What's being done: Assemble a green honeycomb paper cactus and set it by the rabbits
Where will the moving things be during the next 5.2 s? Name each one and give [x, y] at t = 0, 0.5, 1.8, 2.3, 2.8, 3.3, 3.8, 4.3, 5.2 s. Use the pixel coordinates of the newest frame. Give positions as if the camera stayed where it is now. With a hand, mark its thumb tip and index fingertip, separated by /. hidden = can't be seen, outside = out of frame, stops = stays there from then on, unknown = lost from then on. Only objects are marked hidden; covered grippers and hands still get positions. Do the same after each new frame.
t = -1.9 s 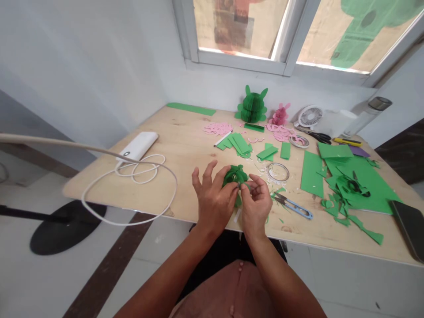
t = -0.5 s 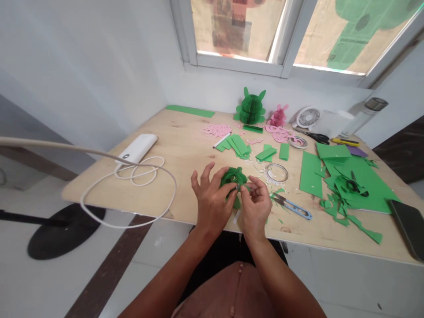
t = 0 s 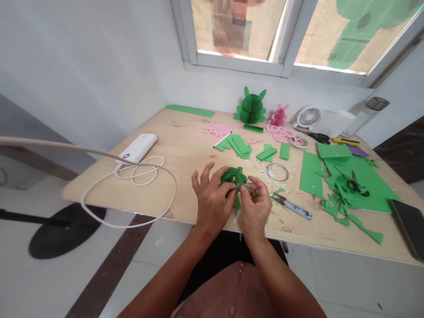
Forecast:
green honeycomb paper figure: [234, 180] [234, 180] [230, 184] [230, 185] [230, 185] [232, 182] [232, 185] [228, 190] [223, 192]
left hand: [233, 188]/[236, 192] [233, 190]/[235, 193] [217, 191]/[220, 193] [201, 188]/[200, 194] [216, 190]/[212, 175] [231, 185]/[233, 164] [230, 186]/[238, 178] [224, 184]/[232, 180] [222, 180]/[232, 179]
right hand: [243, 187]/[249, 179] [242, 188]/[248, 180] [242, 185]/[247, 177] [243, 185]/[248, 177] [243, 184]/[248, 177] [243, 186]/[247, 178] [242, 188]/[245, 177] [238, 186]/[238, 171] [235, 183]/[233, 165]

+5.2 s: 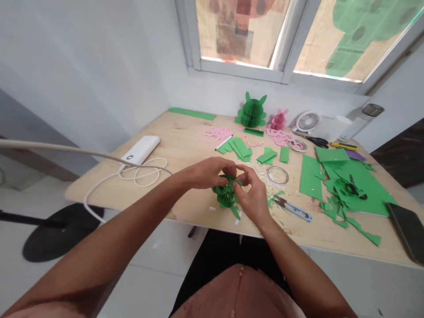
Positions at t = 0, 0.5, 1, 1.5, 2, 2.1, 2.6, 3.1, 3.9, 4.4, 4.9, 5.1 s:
green honeycomb paper figure: [226, 193] [226, 193] [226, 194] [225, 195] [227, 183] [228, 183] [231, 183] [232, 183] [233, 185] stops
left hand: [225, 182]/[234, 181] [224, 181]/[231, 181] [226, 182]/[229, 184] [224, 183]/[228, 183] [225, 177]/[226, 172] [225, 176]/[225, 171] [224, 182]/[227, 176] [225, 183]/[227, 178] [226, 183]/[224, 177] stops
right hand: [237, 185]/[235, 167] [236, 183]/[234, 163] [235, 184]/[233, 164] [237, 184]/[235, 166] [231, 194]/[228, 189] [231, 192]/[229, 190] [236, 185]/[233, 186] [237, 184]/[234, 187] [239, 187]/[236, 189] [239, 188]/[236, 190] stops

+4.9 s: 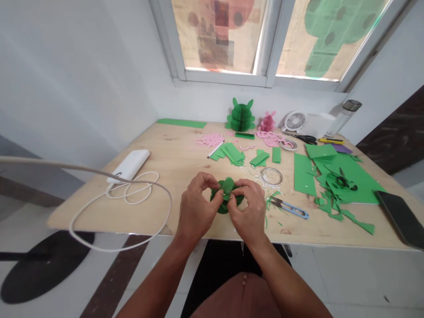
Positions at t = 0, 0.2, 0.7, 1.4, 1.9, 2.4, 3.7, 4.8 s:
green honeycomb paper figure: [226, 193] [226, 194] [226, 194] [226, 192] [228, 190] [230, 190] [232, 184] [231, 187]
left hand: [218, 192]/[216, 186] [218, 191]/[216, 187] [218, 191]/[215, 187] [216, 188]/[215, 186] [222, 191]/[224, 190] [218, 188]/[218, 187] [222, 202]/[226, 204] [208, 201]/[200, 186]
right hand: [234, 194]/[231, 197] [235, 195]/[232, 198] [236, 194]/[233, 198] [243, 188]/[240, 182] [239, 191]/[234, 177] [249, 190]/[248, 175] [237, 194]/[237, 193] [241, 193]/[243, 192]

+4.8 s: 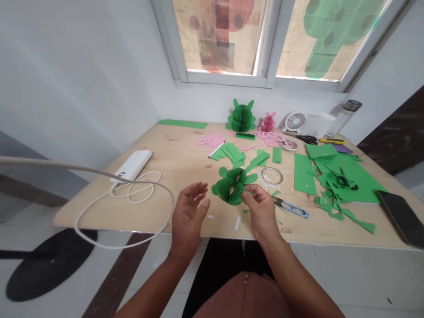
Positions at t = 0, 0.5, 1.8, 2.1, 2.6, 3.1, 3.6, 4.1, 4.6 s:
green honeycomb paper figure: [232, 185] [228, 186] [220, 184] [218, 182] [220, 183] [221, 182] [225, 181] [225, 180] [218, 178]
left hand: [209, 199]/[202, 184] [216, 192]/[223, 183] [210, 190]/[201, 183] [201, 185]/[201, 178] [207, 186]/[208, 174] [209, 191]/[205, 177] [208, 190]/[199, 174] [218, 192]/[202, 168] [203, 182]/[215, 174]
right hand: [241, 192]/[243, 190] [237, 196]/[237, 193] [229, 205]/[232, 209] [228, 206]/[232, 210] [229, 204]/[226, 204] [227, 206]/[224, 202] [233, 198]/[232, 199] [236, 195]/[235, 197] [247, 190]/[240, 187]

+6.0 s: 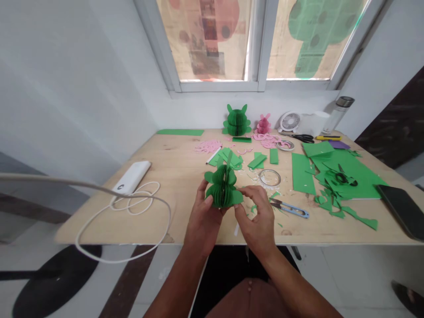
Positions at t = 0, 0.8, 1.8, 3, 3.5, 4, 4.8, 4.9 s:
green honeycomb paper figure: [223, 187] [229, 185] [223, 204] [225, 203] [225, 203] [226, 205] stops
left hand: [212, 195]/[211, 177] [229, 207]/[219, 193] [226, 214]/[219, 196] [221, 210]/[218, 196] [222, 212]/[217, 195] [222, 215]/[220, 195] [224, 223]/[229, 208] [223, 223]/[229, 210]
right hand: [240, 202]/[236, 194] [236, 200]/[231, 199] [235, 209]/[230, 202] [235, 206]/[223, 199] [234, 207]/[223, 204] [233, 208]/[227, 208] [237, 205]/[233, 208] [237, 205]/[232, 208]

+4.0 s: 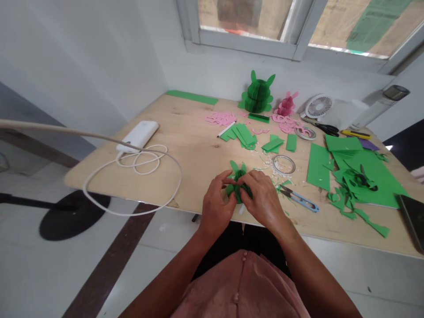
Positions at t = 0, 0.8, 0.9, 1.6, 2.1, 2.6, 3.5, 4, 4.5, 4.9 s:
left hand: [232, 194]/[232, 173] [233, 201]/[242, 188] [232, 201]/[241, 190] [231, 197]/[239, 187] [230, 194]/[238, 197] [227, 195]/[235, 197] [224, 196]/[233, 197] [220, 203]/[231, 203] [219, 203]/[229, 201] [220, 204]/[228, 202]

